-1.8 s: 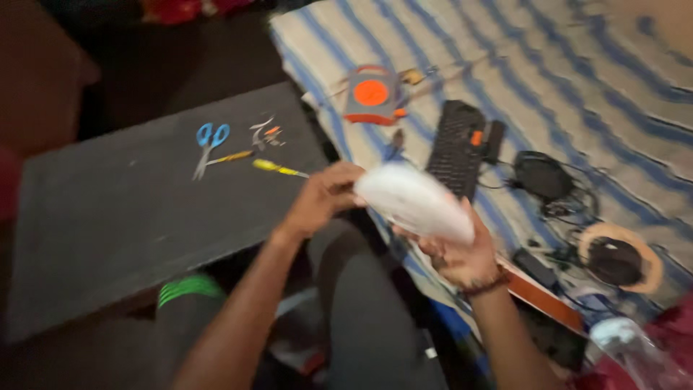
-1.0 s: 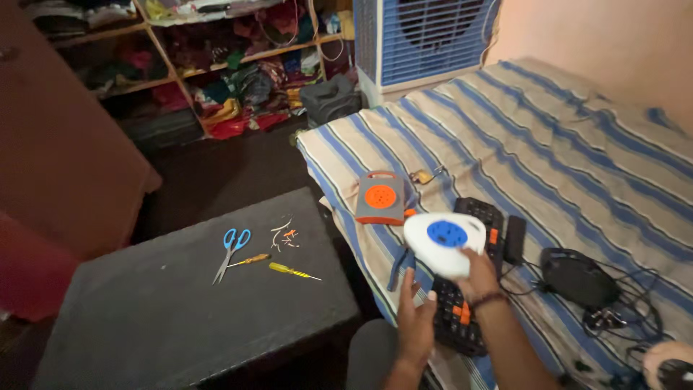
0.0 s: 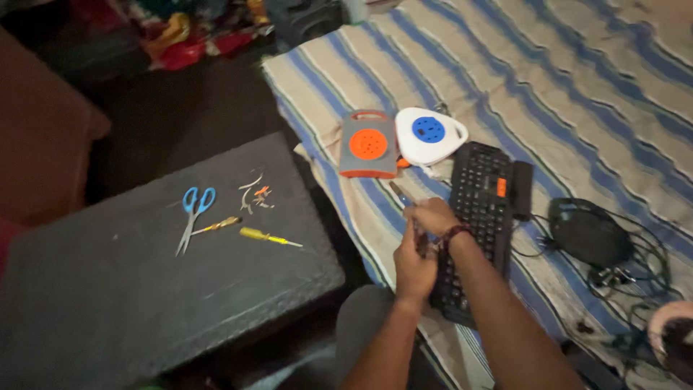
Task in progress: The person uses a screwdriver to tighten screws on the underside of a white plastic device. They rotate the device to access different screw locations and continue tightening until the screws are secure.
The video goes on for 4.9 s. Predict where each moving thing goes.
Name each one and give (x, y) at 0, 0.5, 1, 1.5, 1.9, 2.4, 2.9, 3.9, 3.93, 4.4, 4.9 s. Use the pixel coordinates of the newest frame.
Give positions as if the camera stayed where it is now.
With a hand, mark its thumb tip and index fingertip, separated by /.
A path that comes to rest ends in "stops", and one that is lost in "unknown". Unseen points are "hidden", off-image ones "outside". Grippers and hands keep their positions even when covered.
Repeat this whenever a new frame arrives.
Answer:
blue-handled pliers: (409, 208) (518, 169) stops
peach reel casing with black hub: (674, 336) (674, 336) outside outside outside outside outside (108, 314) (107, 313) (100, 336) (100, 336)
left hand: (434, 242)/(412, 212) (476, 297)/(457, 241) (517, 351)/(526, 310) outside outside outside outside/(521, 363) (99, 319)/(90, 311) (98, 320)/(84, 314) (219, 302)/(163, 278) (530, 351)/(523, 306)
right hand: (405, 210)/(414, 213) (610, 198)/(604, 185) outside outside outside outside outside/(573, 375) (209, 312)/(213, 289) (210, 309)/(214, 287) (273, 273)/(275, 254) (653, 342)/(667, 329)

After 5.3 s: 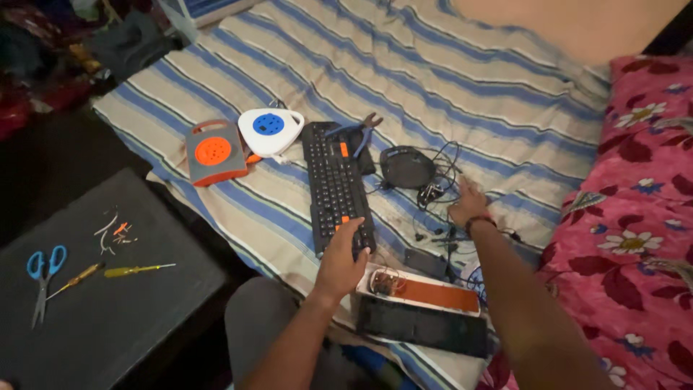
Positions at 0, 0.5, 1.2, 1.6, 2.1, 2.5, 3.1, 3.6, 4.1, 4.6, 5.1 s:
black power cord with plug: (444, 186) (437, 216) (333, 277) (169, 241) (40, 308) (63, 310) (67, 313) (64, 308) (42, 317) (37, 314) (35, 316)
left hand: (367, 253)/(360, 223) (378, 257)/(385, 245) (318, 267)/(335, 268) (85, 305)/(103, 292) outside (16, 324)/(2, 325) (55, 348)/(35, 339) (74, 344)/(73, 344) (38, 351)/(33, 350) (85, 309)/(79, 309) (74, 310)/(77, 314)
right hand: (448, 204)/(460, 170) (445, 215)/(436, 214) (414, 263)/(346, 266) (267, 136)/(256, 130) (96, 245)/(120, 237) (127, 226)/(135, 230) (126, 273)/(126, 216) (72, 323)/(57, 321) (64, 297)/(68, 299) (94, 289)/(99, 288) (99, 292)/(99, 296)

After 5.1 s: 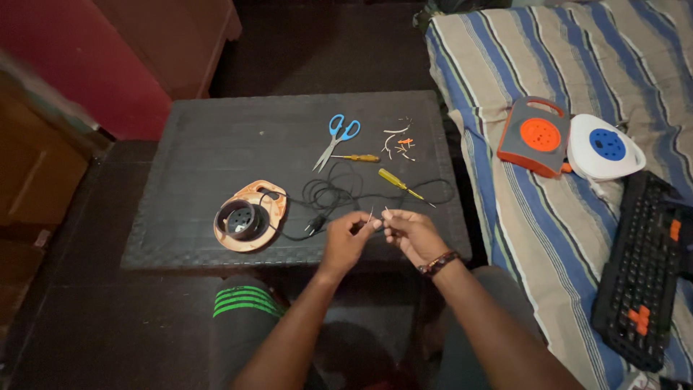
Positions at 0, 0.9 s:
left hand: (378, 222)/(374, 224) (357, 219)/(360, 221)
right hand: (389, 215)/(384, 218) (380, 194)/(376, 178)

